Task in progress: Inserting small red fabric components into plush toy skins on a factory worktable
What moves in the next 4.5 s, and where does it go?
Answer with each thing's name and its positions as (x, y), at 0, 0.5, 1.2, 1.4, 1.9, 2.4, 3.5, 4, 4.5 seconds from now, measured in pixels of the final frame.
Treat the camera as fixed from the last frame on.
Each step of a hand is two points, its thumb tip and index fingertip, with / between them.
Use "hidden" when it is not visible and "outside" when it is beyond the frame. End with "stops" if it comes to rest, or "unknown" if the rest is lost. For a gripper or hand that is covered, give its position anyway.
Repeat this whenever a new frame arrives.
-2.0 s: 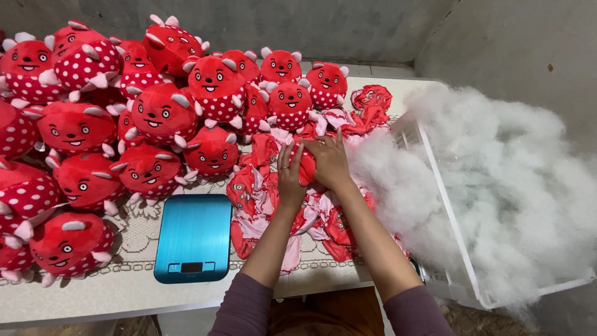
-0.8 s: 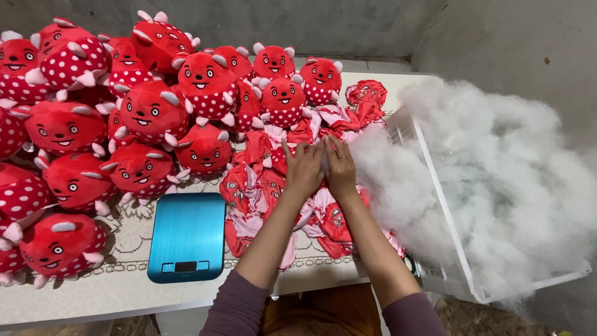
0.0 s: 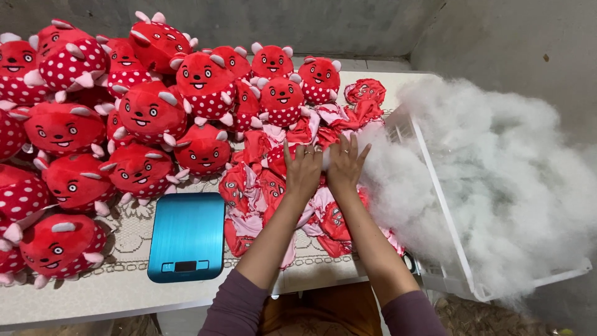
small white stuffing tuft: (326, 160) (311, 159) (308, 141) (292, 158) (296, 162) (295, 163) hidden hidden hidden
left hand: (317, 156)/(318, 151) (311, 160)/(302, 150) (289, 167)/(280, 147) (285, 163)/(273, 136) (289, 162)/(283, 144) (286, 163)/(281, 143) (286, 162)/(281, 144) (288, 163)/(286, 147) (291, 170)/(289, 142)
right hand: (333, 149)/(334, 146) (323, 161)/(336, 122) (303, 151)/(298, 142) (295, 163)/(289, 150) (296, 164)/(296, 153) (292, 163)/(289, 150) (287, 155)/(282, 143) (291, 153)/(286, 147) (299, 148)/(294, 136)

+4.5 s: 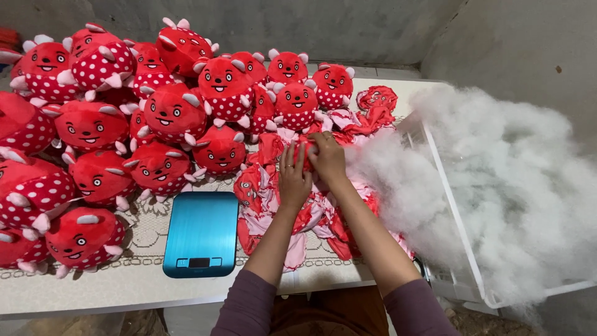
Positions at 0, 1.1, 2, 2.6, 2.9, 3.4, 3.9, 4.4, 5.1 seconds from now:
small white stuffing tuft: hidden hidden hidden hidden hidden hidden hidden (331, 157) (322, 166)
left hand: (304, 172)/(303, 144) (307, 164)/(304, 147) (321, 172)/(318, 154) (306, 167)/(312, 155) (306, 171)/(302, 149) (308, 171)/(303, 156) (306, 174)/(303, 157) (329, 168)/(328, 137) (318, 175)/(310, 153)
right hand: (312, 151)/(308, 139) (310, 152)/(307, 142) (313, 141)/(308, 131) (314, 147)/(312, 144) (314, 161)/(306, 149) (311, 152)/(311, 150) (318, 168)/(309, 150) (336, 157)/(335, 149) (328, 166)/(322, 157)

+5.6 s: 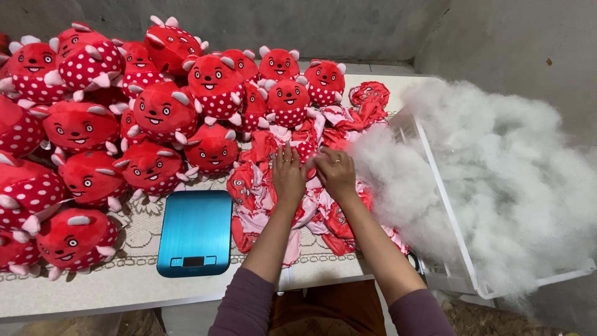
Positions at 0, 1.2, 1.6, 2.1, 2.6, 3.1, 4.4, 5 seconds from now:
right hand: (315, 163)/(315, 160) (301, 172)/(297, 163) (306, 157)/(296, 145) (306, 163)/(299, 147) (306, 146)/(303, 134) (316, 157)/(308, 147) (310, 157)/(304, 151) (317, 156)/(311, 147)

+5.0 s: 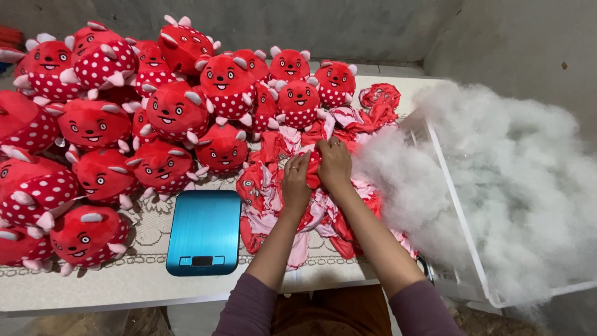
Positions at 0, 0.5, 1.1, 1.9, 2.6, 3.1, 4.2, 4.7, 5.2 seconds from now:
left hand: (308, 171)/(309, 153) (320, 171)/(313, 154) (306, 168)/(307, 157) (305, 171)/(306, 166) (314, 168)/(312, 173) (305, 164)/(303, 165) (305, 170)/(309, 161) (300, 166)/(302, 164) (310, 181)/(312, 160)
right hand: (325, 158)/(320, 148) (321, 162)/(316, 152) (318, 160)/(314, 155) (313, 162)/(307, 155) (317, 161)/(317, 160) (311, 161)/(306, 156) (315, 166)/(312, 160) (314, 171)/(307, 161) (317, 169)/(310, 153)

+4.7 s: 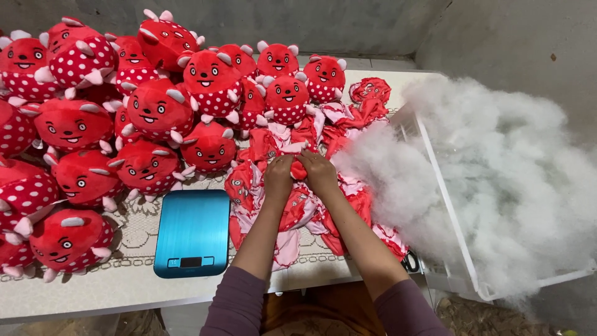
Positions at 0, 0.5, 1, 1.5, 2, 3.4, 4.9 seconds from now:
left hand: (291, 162)/(294, 160) (301, 177)/(303, 155) (302, 168)/(303, 155) (332, 163)/(334, 141) (339, 167)/(339, 133) (340, 159)/(355, 141) (334, 163)/(332, 164)
right hand: (305, 167)/(299, 156) (309, 165)/(302, 148) (326, 175)/(311, 145) (336, 156)/(337, 154) (349, 160)/(344, 151) (337, 153)/(341, 146) (350, 152)/(351, 150)

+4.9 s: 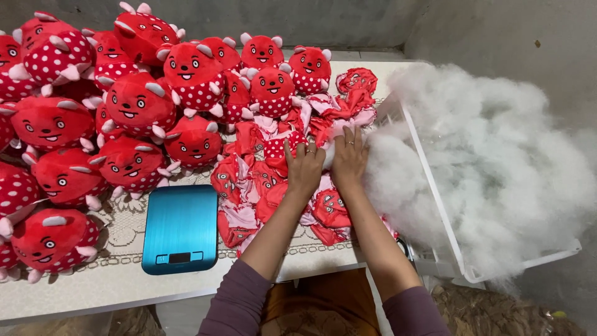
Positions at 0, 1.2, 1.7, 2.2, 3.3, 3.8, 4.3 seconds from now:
small white stuffing tuft: (328, 155) (293, 139) (278, 156) stops
left hand: (320, 155)/(319, 156) (295, 162)/(276, 138) (275, 164)/(272, 143) (277, 160)/(276, 140) (275, 165)/(274, 136) (286, 163)/(286, 142) (271, 164)/(272, 139)
right hand: (336, 144)/(338, 141) (307, 134)/(297, 131) (281, 163)/(278, 151) (286, 159)/(278, 145) (283, 158)/(281, 154) (286, 137)/(288, 132) (285, 160)/(285, 156)

